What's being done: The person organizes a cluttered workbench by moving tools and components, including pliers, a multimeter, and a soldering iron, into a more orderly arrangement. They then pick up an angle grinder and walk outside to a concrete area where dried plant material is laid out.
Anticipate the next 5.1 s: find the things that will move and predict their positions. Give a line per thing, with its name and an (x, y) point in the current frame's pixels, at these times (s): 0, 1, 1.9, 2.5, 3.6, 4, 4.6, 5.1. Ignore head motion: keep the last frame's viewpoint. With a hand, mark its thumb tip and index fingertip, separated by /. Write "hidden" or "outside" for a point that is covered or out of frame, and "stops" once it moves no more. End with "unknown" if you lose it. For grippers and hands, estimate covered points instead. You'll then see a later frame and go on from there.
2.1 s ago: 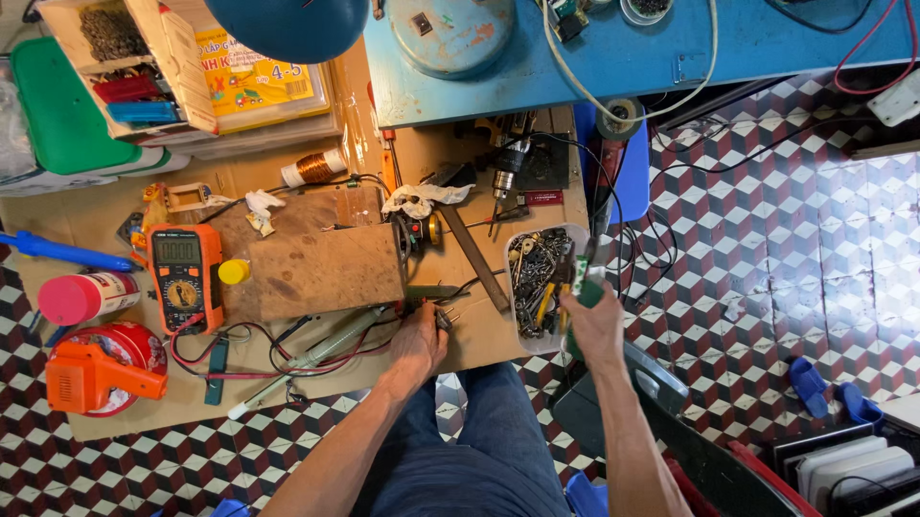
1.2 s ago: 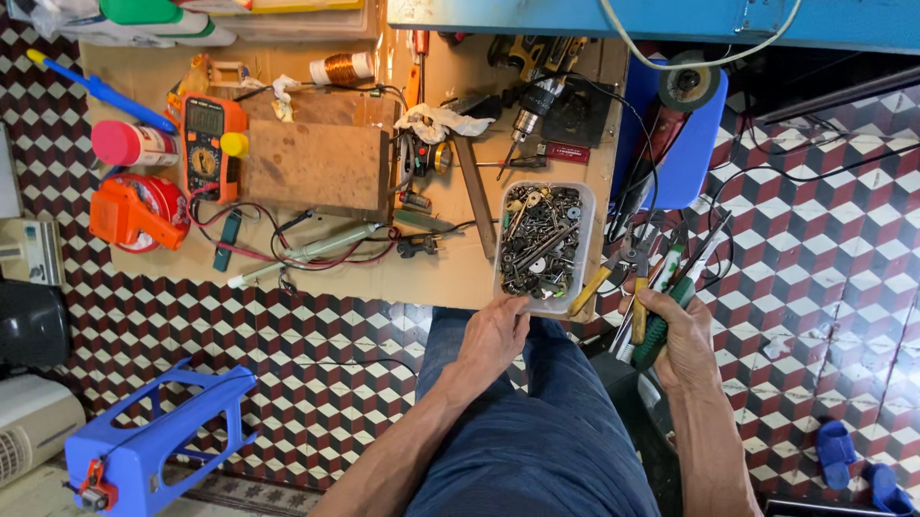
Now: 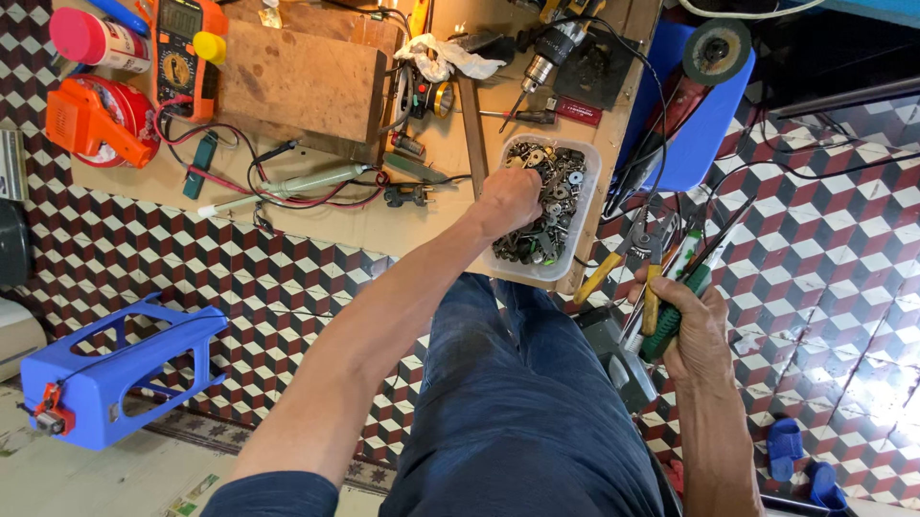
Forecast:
bunch of hand tools (yellow pliers, green screwdriver): (667, 287) (634, 281) (638, 281) (629, 269) (622, 262) (623, 264) (620, 261) (631, 263)
small dark metal blade: hidden (468, 201) (500, 177) (521, 208) hidden hidden hidden hidden
left hand: (540, 209)/(530, 196) (479, 221)/(476, 214) (506, 203)/(497, 200) (545, 243)/(537, 214) (540, 269)/(542, 238) (551, 231)/(550, 183) (528, 258)/(530, 217) (526, 248)/(519, 199)
right hand: (658, 281)/(651, 273) (623, 272)/(621, 262) (627, 271)/(618, 261) (616, 266)/(607, 260) (610, 256)/(604, 249) (609, 259)/(606, 251) (609, 254)/(601, 255) (619, 258)/(610, 258)

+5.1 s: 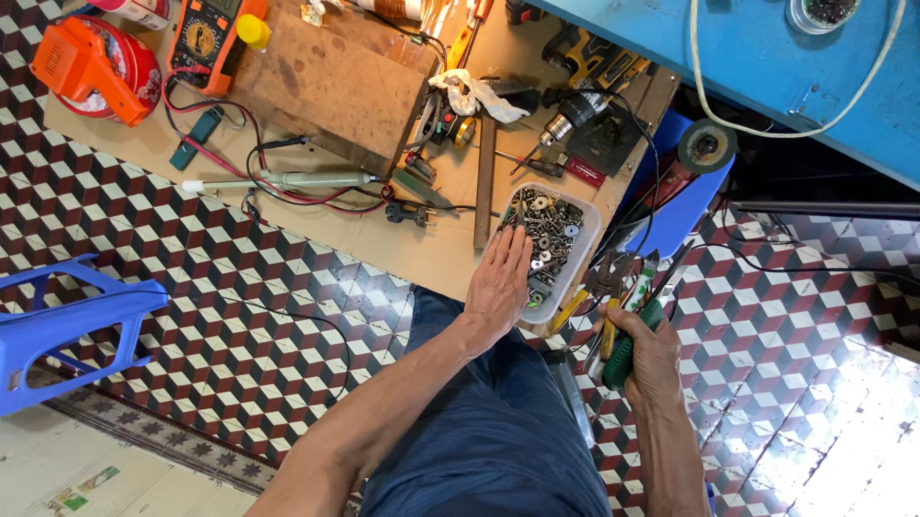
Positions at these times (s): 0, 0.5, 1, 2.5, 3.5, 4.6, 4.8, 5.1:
bunch of hand tools (yellow pliers, green screwdriver): (622, 316) (610, 314) (527, 259) (511, 247) stops
crumpled white rag: (476, 95) (476, 95) (476, 95) (453, 79) (462, 140) stops
orange utility knife: (459, 47) (459, 47) (459, 47) (459, 47) (433, 54) (511, 200) (520, 209) (524, 205)
left hand: (522, 284)/(526, 237) (527, 297)/(530, 251) (434, 263)/(439, 241) (390, 169)/(385, 143) (370, 191)/(351, 200) outside (424, 26)/(419, 24) (434, 57)/(432, 41)
right hand: (614, 310)/(604, 308) (598, 309)/(591, 307) (521, 260)/(546, 244) (450, 110)/(468, 73) (408, 89)/(428, 98) (482, 241)/(486, 251) (484, 247)/(490, 258) (485, 239)/(494, 250)

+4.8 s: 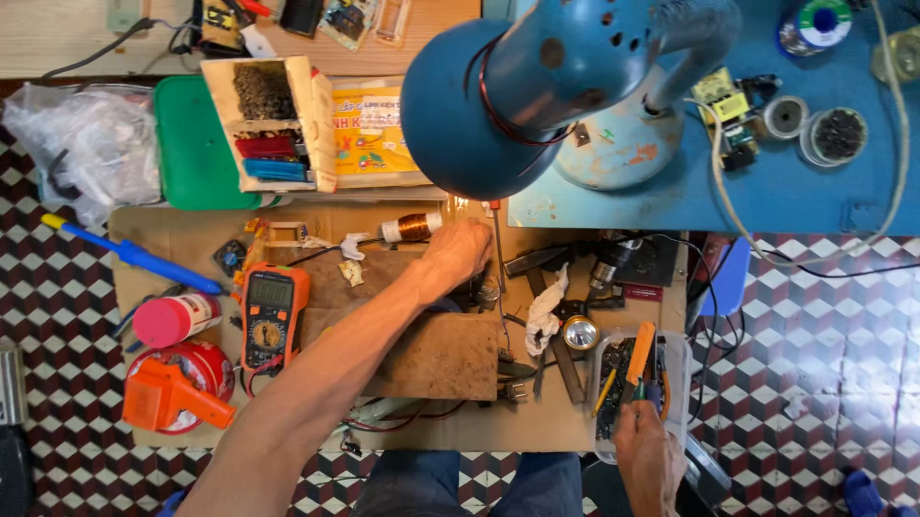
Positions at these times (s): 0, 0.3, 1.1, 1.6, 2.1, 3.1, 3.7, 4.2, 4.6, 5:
brown wooden block: (436, 355) (436, 355) (436, 355) (436, 355) (436, 355) (535, 460) (551, 494) (562, 482) (501, 412) (425, 358)
clear bottle with yellow cap: (337, 338) (337, 338) (337, 338) (337, 338) (337, 338) (337, 338) (337, 338) (313, 365) (249, 406) outside
left hand: (489, 243)/(481, 241) (487, 241)/(478, 226) (530, 260)/(534, 246) (583, 466)/(599, 432) (444, 405)/(436, 386) (424, 478)/(434, 456) (409, 428)/(401, 371) (326, 396)/(285, 362) (302, 396)/(270, 366) (74, 302)/(11, 277)
right hand: (626, 410)/(632, 412) (625, 403)/(633, 405) (599, 370)/(578, 361) (655, 394)/(671, 380) (516, 318)/(515, 307) (619, 439)/(590, 424) outside/(615, 498) outside/(617, 475) (580, 425)/(541, 398) (465, 352)/(456, 345)

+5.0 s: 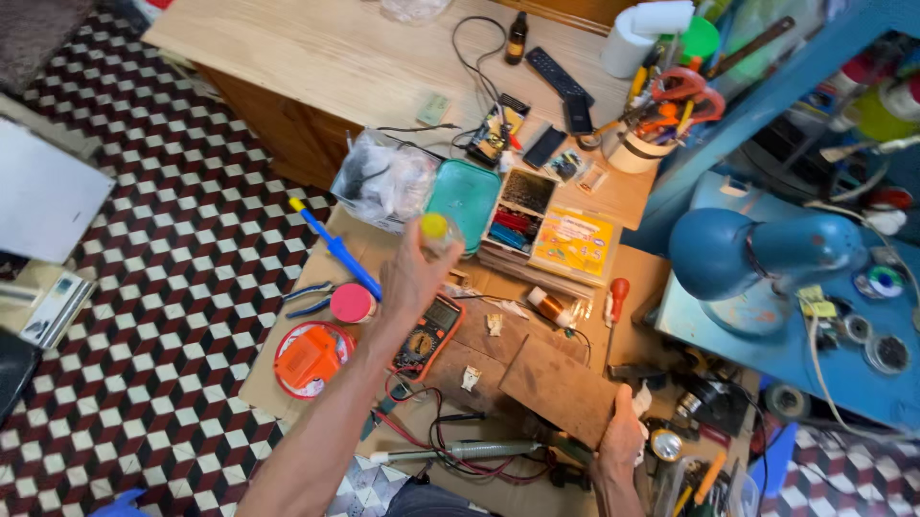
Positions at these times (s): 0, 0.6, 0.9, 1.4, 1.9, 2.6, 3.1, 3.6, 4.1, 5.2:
brown wooden block: (561, 391) (551, 382) (560, 372) outside (594, 477) (563, 361) (546, 356) stops
orange digital multimeter with leads: (425, 337) (425, 337) (425, 337) (425, 337) (425, 337) (425, 337) (425, 337) (436, 317) (544, 428) (486, 446)
clear bottle with yellow cap: (437, 238) (452, 202) (473, 171) stops
open tin can of parts: hidden hidden hidden (596, 416) (466, 449) (505, 405) (568, 366) (564, 351) stops
yellow-orange wrapper: (448, 270) (448, 270) (448, 270) (448, 270) (448, 270) (448, 270) (448, 270) (448, 270) (657, 404) outside
left hand: (455, 249)/(422, 225) (467, 228)/(429, 184) (422, 308)/(406, 284) (570, 402)/(561, 372) (445, 445)/(445, 409) (483, 405)/(472, 374) (544, 373)/(522, 347) (435, 352)/(399, 313) (489, 423)/(492, 377) (481, 485)/(474, 445)
right hand: (619, 382)/(597, 384) (562, 435)/(591, 364) (555, 424)/(594, 353) outside (568, 491)/(620, 478) (540, 375)/(589, 356) (562, 421)/(570, 407) (505, 435)/(507, 421) (533, 440)/(536, 439) (549, 478)/(565, 432)

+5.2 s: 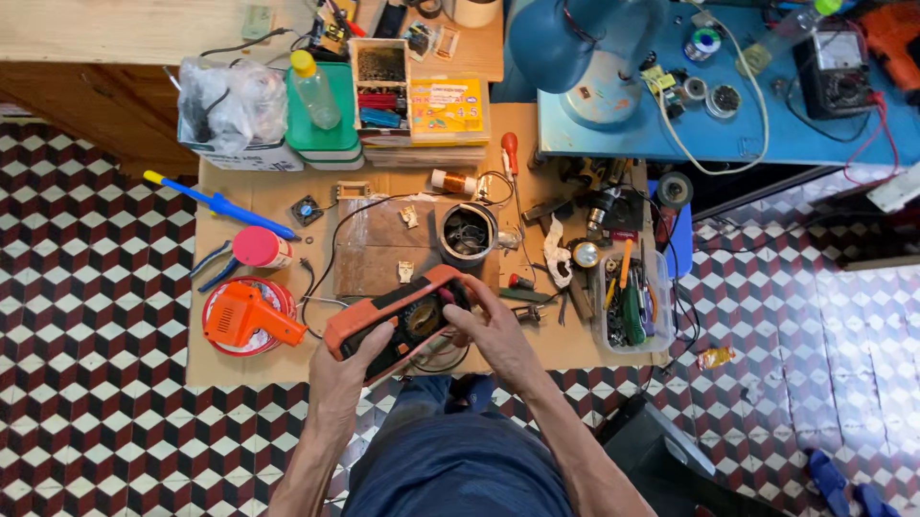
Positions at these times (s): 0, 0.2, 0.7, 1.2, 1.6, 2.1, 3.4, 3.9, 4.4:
orange digital multimeter with leads: (402, 323) (391, 290) (410, 315) (404, 244) (403, 264) (358, 170) (269, 386) (179, 195) (102, 203)
left hand: (383, 331)/(375, 310) (386, 310)/(362, 289) (391, 313)/(373, 293) (310, 234)/(341, 193) (341, 231)/(361, 188) (352, 153)/(344, 137) (290, 380)/(277, 341) (141, 194)/(184, 190) (87, 209)/(134, 219)
right hand: (447, 309)/(460, 277) (433, 315)/(428, 312) (465, 216)/(481, 217) (427, 230)/(435, 231) (449, 133)/(468, 139) (427, 240)/(439, 233) (335, 367)/(318, 341) (234, 226)/(248, 226) (179, 112)/(178, 103)

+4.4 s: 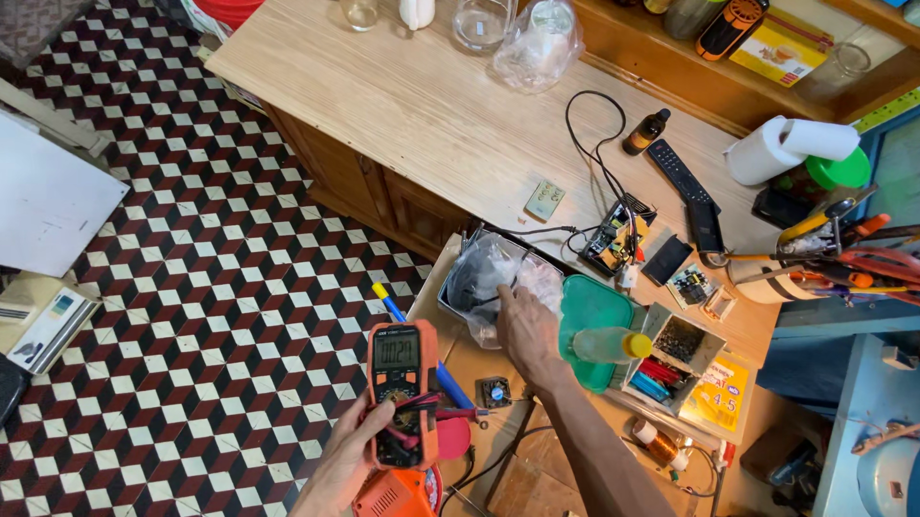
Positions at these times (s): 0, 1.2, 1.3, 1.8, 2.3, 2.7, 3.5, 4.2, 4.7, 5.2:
orange digital multimeter with leads: (402, 395) (505, 298) (505, 308) (513, 303) stops
white jar with pink lid: (451, 438) (451, 438) (451, 438) (451, 438) (441, 457) (454, 455) stops
blue-handled pliers: (410, 423) (410, 423) (410, 423) (410, 423) (410, 423) (410, 423) (394, 416) (392, 430) stops
blue desoldering pump with yellow tip: (438, 371) (438, 371) (438, 371) (438, 371) (438, 371) (438, 371) (438, 371) (446, 373) (469, 377) (469, 377)
left hand: (388, 399)/(400, 392) (503, 312)/(488, 286) (502, 317)/(484, 290) (470, 468)/(455, 435) (450, 491)/(439, 449) (397, 449)/(393, 415) (395, 436)/(382, 409) (453, 388)/(465, 372) (562, 479)/(564, 460) outside
right hand: (501, 307)/(501, 292) outside outside outside outside outside outside outside outside outside

